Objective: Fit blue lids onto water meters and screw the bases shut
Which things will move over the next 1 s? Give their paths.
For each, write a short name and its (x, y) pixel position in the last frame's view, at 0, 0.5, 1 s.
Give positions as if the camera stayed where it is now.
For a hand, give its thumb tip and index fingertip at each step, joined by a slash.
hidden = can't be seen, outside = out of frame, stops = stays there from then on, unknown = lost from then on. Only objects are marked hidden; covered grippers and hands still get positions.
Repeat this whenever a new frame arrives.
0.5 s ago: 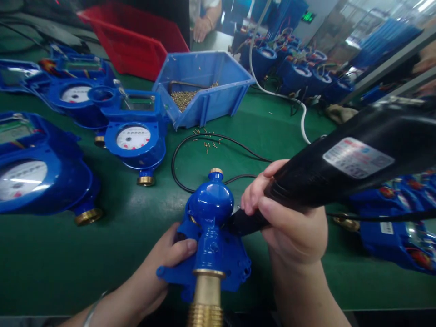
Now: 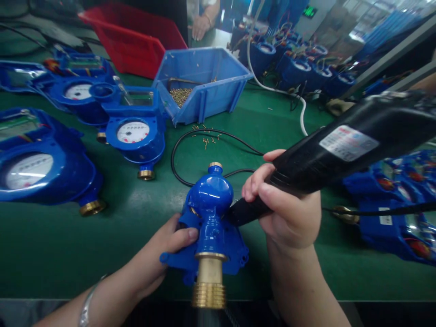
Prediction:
left hand: (201, 227)/(206, 217) (203, 232)/(208, 220) (200, 238)/(205, 219)

